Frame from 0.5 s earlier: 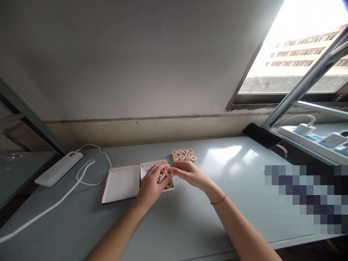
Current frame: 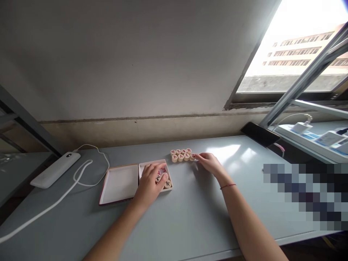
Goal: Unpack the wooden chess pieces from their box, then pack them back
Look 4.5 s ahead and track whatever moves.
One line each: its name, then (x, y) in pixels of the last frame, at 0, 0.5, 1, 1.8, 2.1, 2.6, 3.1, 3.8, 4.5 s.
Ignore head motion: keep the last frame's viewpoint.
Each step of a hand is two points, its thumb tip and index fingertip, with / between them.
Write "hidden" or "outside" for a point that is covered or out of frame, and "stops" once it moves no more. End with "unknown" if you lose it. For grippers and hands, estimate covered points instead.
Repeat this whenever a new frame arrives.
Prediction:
round wooden chess piece, black character: hidden hidden (165, 176) (165, 176) (165, 175) (163, 177) (178, 167) (178, 168) hidden
round wooden chess piece, black character: hidden hidden (144, 181) (144, 181) (144, 180) (156, 170) (151, 163) (180, 161) (177, 164)
left hand: (164, 174)/(167, 166) (163, 173)/(167, 168) (139, 172)/(145, 175) (144, 183)/(146, 181) (146, 181)/(151, 179) (154, 171)/(156, 168) (155, 167)/(152, 159) (165, 174)/(164, 162) (158, 172)/(161, 167)
right hand: (194, 155)/(198, 162) (194, 160)/(196, 163) (179, 165)/(172, 164) (172, 172)/(163, 171) (174, 173)/(164, 172) (161, 177)/(158, 174) (179, 166)/(187, 170) (177, 160)/(184, 168) (178, 169)/(183, 171)

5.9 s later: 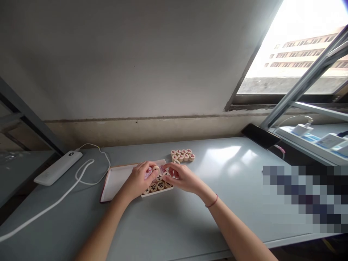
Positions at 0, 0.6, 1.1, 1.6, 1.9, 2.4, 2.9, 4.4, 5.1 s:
round wooden chess piece, black character: (166, 175) (184, 166) (183, 165) (183, 165) hidden hidden hidden hidden hidden
round wooden chess piece, black character: (154, 170) (154, 165) (162, 174) (185, 159) stops
round wooden chess piece, black character: hidden hidden hidden hidden hidden hidden (166, 175) (190, 163) (189, 163)
left hand: (156, 171)/(156, 170) (155, 168)/(155, 162) (167, 177)/(167, 171) (164, 176)/(166, 168) (162, 174)/(166, 168) (161, 174)/(164, 169) (159, 175)/(161, 178) (157, 177)/(160, 181) (155, 176)/(157, 180)
right hand: (164, 177)/(163, 172) (188, 165)/(194, 168) (166, 173)/(171, 180) (184, 159)/(192, 167) (183, 161)/(188, 171) (185, 168)/(190, 170) (175, 176)/(165, 172) (192, 164)/(198, 168) (169, 177)/(163, 175)

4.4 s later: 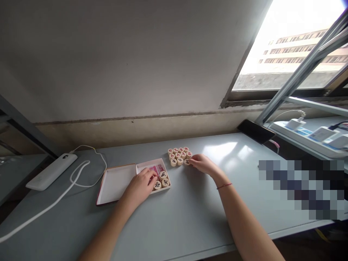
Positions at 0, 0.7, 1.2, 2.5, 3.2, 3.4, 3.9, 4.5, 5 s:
round wooden chess piece, black character: hidden (162, 176) (163, 174) (187, 158) stops
round wooden chess piece, black character: hidden hidden hidden (162, 174) (162, 174) (162, 174) (164, 173) (184, 154) (191, 162)
left hand: (155, 176)/(158, 181) (153, 176)/(154, 179) (152, 172)/(152, 175) (153, 165)/(154, 167) (155, 170)/(158, 171) (159, 174)/(160, 176) (161, 172)/(163, 172) (159, 167)/(159, 164) (161, 172)/(161, 164)
right hand: (190, 162)/(195, 166) (166, 176)/(160, 174) (168, 173)/(163, 169) (188, 160)/(193, 166) (184, 163)/(187, 167) (172, 172)/(164, 169) (168, 174)/(161, 172) (185, 156)/(184, 154) (191, 158)/(197, 162)

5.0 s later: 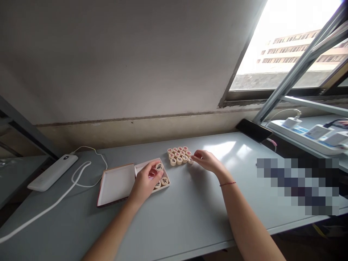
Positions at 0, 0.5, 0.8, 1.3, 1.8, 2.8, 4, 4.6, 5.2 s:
round wooden chess piece, black character: (159, 167) (184, 157) (191, 159) stops
round wooden chess piece, black character: hidden hidden hidden hidden (165, 181) (164, 182) (161, 173) (174, 172) (175, 174)
round wooden chess piece, black character: hidden hidden hidden hidden hidden (141, 190) (149, 182) (150, 181) (176, 168)
left hand: (161, 171)/(160, 164) (166, 176)/(166, 165) (164, 175)/(166, 168) (162, 175)/(166, 168) (153, 169)/(158, 165) (144, 196)/(146, 188) (155, 187)/(147, 184) (158, 186)/(150, 181) (160, 185)/(159, 178)
right hand: (190, 157)/(196, 161) (184, 158)/(187, 164) (195, 160)/(200, 165) (192, 163)/(198, 165) (187, 159)/(190, 163) (162, 176)/(168, 183) (163, 176)/(164, 179) (171, 172)/(180, 177) (179, 169)/(185, 172)

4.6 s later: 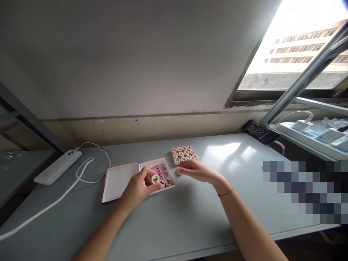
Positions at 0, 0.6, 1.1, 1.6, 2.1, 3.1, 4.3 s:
round wooden chess piece, black character: (155, 179) (181, 168) (181, 169) (179, 165) stops
round wooden chess piece, black character: hidden hidden hidden (169, 181) (170, 181) (185, 167) hidden
left hand: (162, 184)/(154, 179) (165, 184)/(163, 176) (158, 178)/(159, 171) (155, 186)/(155, 176) (157, 184)/(154, 180) (159, 189)/(156, 186) (166, 186)/(168, 181)
right hand: (176, 171)/(185, 176) (183, 168)/(190, 172) (183, 176)/(191, 175) (185, 175)/(193, 174) (170, 178)/(178, 182) (185, 168)/(193, 174) (172, 188)/(171, 179)

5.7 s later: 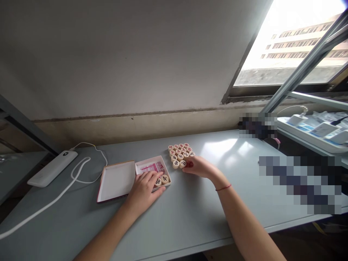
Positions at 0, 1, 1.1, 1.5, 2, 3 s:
round wooden chess piece, black character: (165, 179) (165, 180) (165, 181) (166, 177) (193, 163) (188, 163)
round wooden chess piece, black character: (158, 182) (157, 183) (157, 183) (159, 179) (159, 176) (191, 153)
left hand: (162, 186)/(164, 175) (161, 187)/(159, 184) (160, 187)/(159, 184) (163, 183)/(161, 179) (158, 178)/(161, 168) (166, 188)/(166, 175)
right hand: (185, 170)/(191, 169) (169, 187)/(164, 176) (168, 187)/(164, 177) (165, 182)/(166, 183) (193, 164)/(197, 168) (189, 154)/(200, 162)

